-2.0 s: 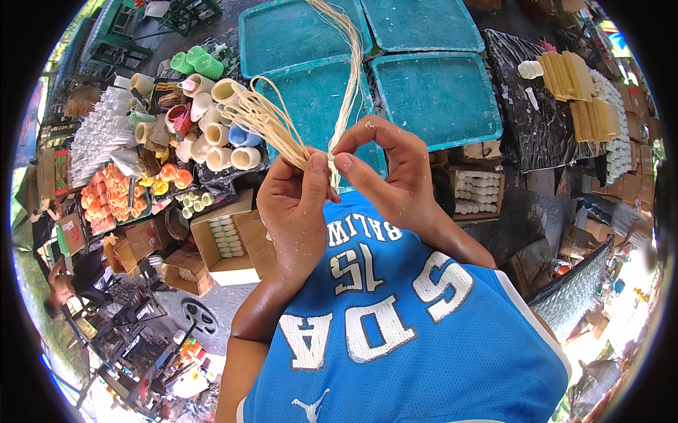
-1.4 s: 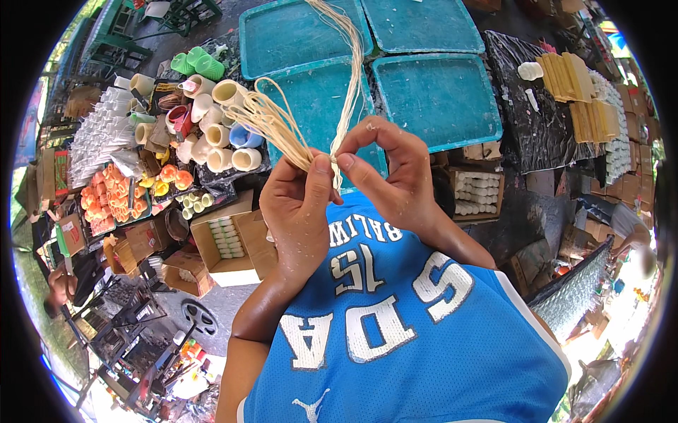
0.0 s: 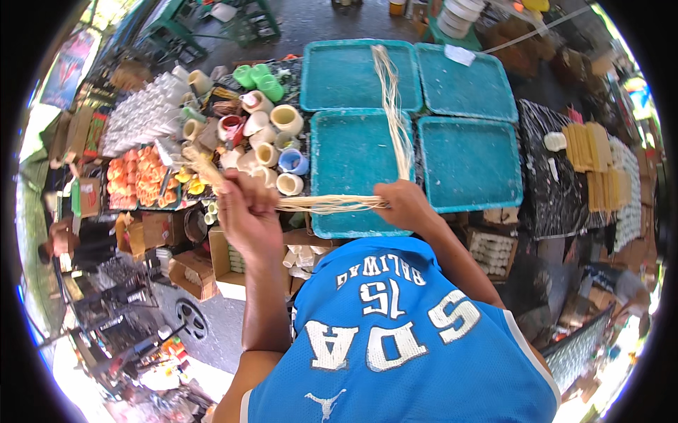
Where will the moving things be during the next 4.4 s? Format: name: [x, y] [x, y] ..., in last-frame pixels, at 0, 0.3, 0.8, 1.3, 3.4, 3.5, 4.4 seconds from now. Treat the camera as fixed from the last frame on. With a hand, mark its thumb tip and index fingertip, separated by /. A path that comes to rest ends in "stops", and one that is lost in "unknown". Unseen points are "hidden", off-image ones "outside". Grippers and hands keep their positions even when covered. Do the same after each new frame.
bundle of cream wick strings: [355, 202] [279, 222] [303, 239] [313, 223] [414, 159] stops
left hand: [221, 181]/[235, 175] [125, 256]/[135, 254] [152, 278]/[162, 282] [157, 268]/[169, 266] [341, 178]/[328, 149] [352, 185]/[346, 154] [308, 350]/[322, 336]
right hand: [372, 205]/[382, 200] [425, 167]/[443, 177] [468, 193]/[481, 191] [489, 164]/[501, 172] [394, 216]/[401, 209] [396, 222]/[402, 216] [437, 263]/[440, 261]

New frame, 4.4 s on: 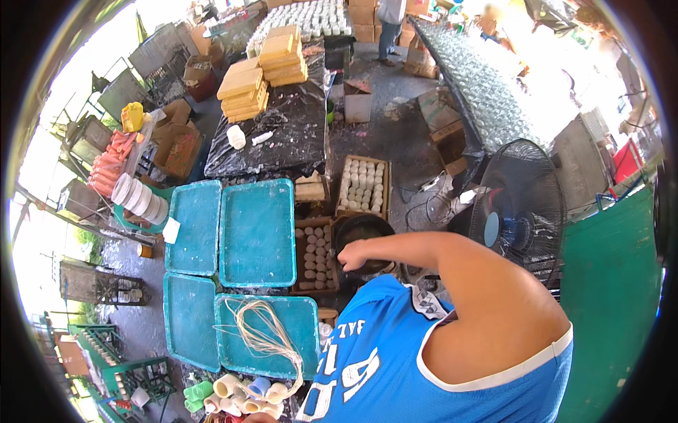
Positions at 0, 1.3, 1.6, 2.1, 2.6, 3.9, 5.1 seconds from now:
left hand: outside [264, 263]/[278, 266] [308, 153]/[305, 153] [299, 148]/[287, 146] [303, 150]/[291, 145] [271, 199]/[274, 196] [248, 228]/[248, 225]
right hand: [348, 271]/[349, 264] [421, 225]/[426, 224] [411, 194]/[416, 195] [349, 87]/[350, 86] [315, 68]/[314, 67] [362, 191]/[358, 199] [363, 187]/[360, 189]

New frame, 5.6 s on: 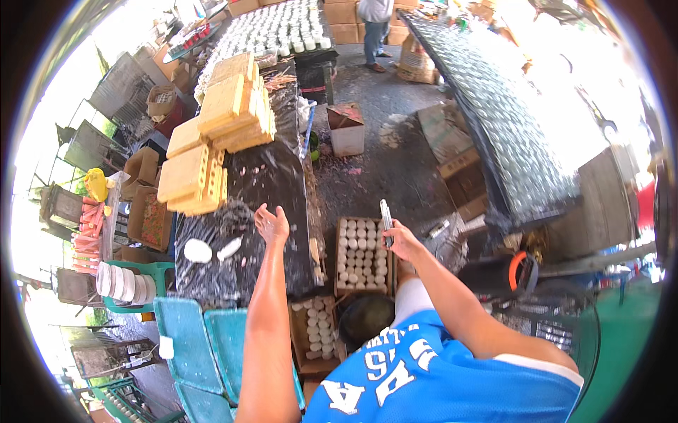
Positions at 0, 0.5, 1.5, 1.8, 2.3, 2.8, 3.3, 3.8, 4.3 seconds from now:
utility knife: [386, 220] [288, 74] hidden hidden hidden hidden hidden hidden [263, 354]
blue-handled scissors: hidden hidden hidden [290, 59] [350, 178] [272, 248] [300, 243] [312, 300] hidden
left hand: [279, 209]/[263, 206] [284, 208]/[263, 203] [287, 209]/[266, 201] [284, 206]/[265, 200] [280, 193]/[265, 192] [280, 422]/[278, 420] outside outside outside
right hand: [382, 231]/[382, 220] [287, 82]/[289, 83] [272, 70]/[274, 67] [286, 60]/[291, 65] [353, 183]/[353, 198] [282, 255]/[288, 237] [304, 251]/[315, 243] [315, 311]/[323, 303] [275, 348]/[272, 337]

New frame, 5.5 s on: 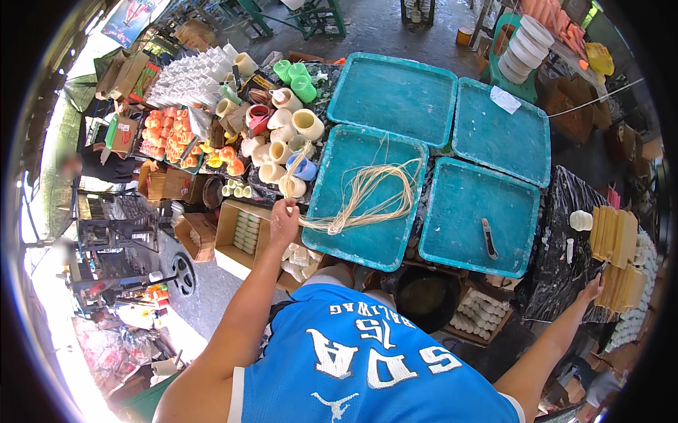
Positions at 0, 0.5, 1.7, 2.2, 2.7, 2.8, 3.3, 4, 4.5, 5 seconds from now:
bundle of cream wick strings: [355, 206] [355, 210] [355, 210] [355, 210] [355, 210] [355, 210] [355, 210] [355, 210] [344, 213] [372, 215]
blue-handled scissors: [600, 275] [587, 278] [393, 227] [405, 242] [403, 238] [392, 248] [379, 249] [376, 243] [384, 246] [414, 216]
white molded candle: hidden hidden hidden [296, 244] [255, 262] [245, 257] [323, 210] [359, 179] stops
left hand: [297, 208]/[293, 203] [278, 191]/[277, 190] [298, 258]/[302, 258] [295, 249]/[301, 247] [254, 263]/[251, 262] [243, 258]/[241, 256] [322, 200]/[323, 191] [297, 173]/[287, 168] [302, 174]/[300, 173] [359, 226]/[355, 226]
right hand: [599, 269]/[601, 271] [595, 278]/[598, 274] [390, 233]/[390, 214] [400, 248]/[405, 230] [400, 253]/[404, 237] [397, 259]/[394, 243] [389, 262]/[387, 248] [391, 248]/[387, 239] [392, 253]/[393, 242] [391, 230]/[404, 213]

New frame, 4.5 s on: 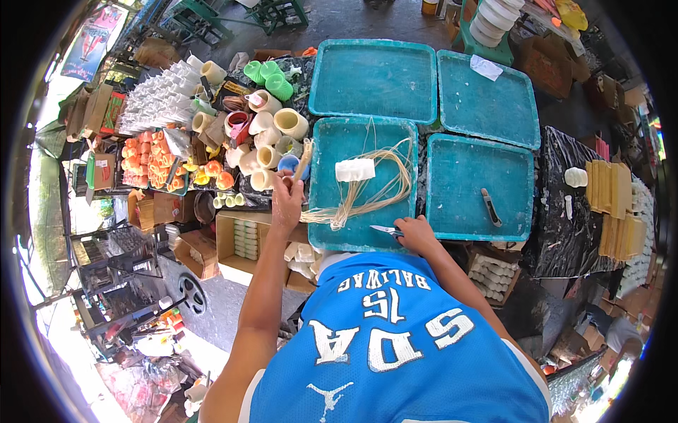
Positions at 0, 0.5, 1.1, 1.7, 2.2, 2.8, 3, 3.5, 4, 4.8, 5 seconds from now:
bundle of cream wick strings: [344, 206] [374, 205] [374, 213] [372, 219] [372, 213] [356, 211] [349, 208] [350, 212] [342, 212] [350, 213] [350, 210]
blue-handled scissors: [390, 231] [420, 202] [400, 222] [399, 212] [412, 188] [425, 202] [398, 213] [379, 216] [392, 208] [379, 227] [377, 222]
left hand: [297, 177]/[294, 176] [368, 222]/[363, 222] [375, 237]/[366, 214] [372, 242]/[369, 224] [368, 236]/[366, 234] [348, 226]/[358, 235] [332, 216]/[361, 219] [348, 225]/[362, 218] [347, 233]/[350, 228] [351, 233]/[356, 237] [351, 228]/[357, 228]
right hand: [399, 236]/[397, 226] [401, 221]/[409, 200] [384, 240]/[402, 212] [385, 226]/[402, 202] [396, 200]/[417, 178] [398, 217]/[422, 190] [375, 234]/[396, 202] [357, 236]/[375, 205] [372, 230]/[382, 198] [362, 250]/[382, 218] [361, 243]/[377, 211]

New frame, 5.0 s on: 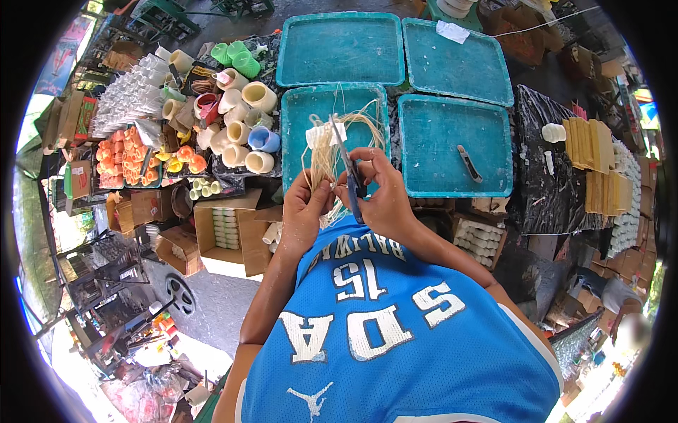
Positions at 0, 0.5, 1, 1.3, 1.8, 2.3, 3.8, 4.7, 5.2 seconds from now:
bundle of cream wick strings: [323, 171] [313, 175] [320, 175] [325, 173] [327, 174] [317, 172] [324, 171] [318, 189] [313, 190]
blue-handled scissors: [350, 169] [378, 150] [378, 144] [374, 147] [407, 139] [390, 151] [354, 166] [371, 152] [362, 159]
left hand: [324, 181]/[330, 181] [314, 181]/[316, 182] [326, 186]/[331, 197] [329, 182]/[332, 191] [328, 184]/[332, 187] [322, 186]/[326, 189] [334, 186]/[333, 188] [290, 185]/[297, 190] [310, 181]/[298, 193]
right hand: [336, 194]/[349, 158] [357, 167]/[368, 138] [353, 165]/[365, 131] [369, 168]/[356, 143] [393, 157]/[388, 128] [364, 178]/[375, 138] [341, 191]/[348, 157] [349, 179]/[353, 145] [345, 193]/[349, 153]

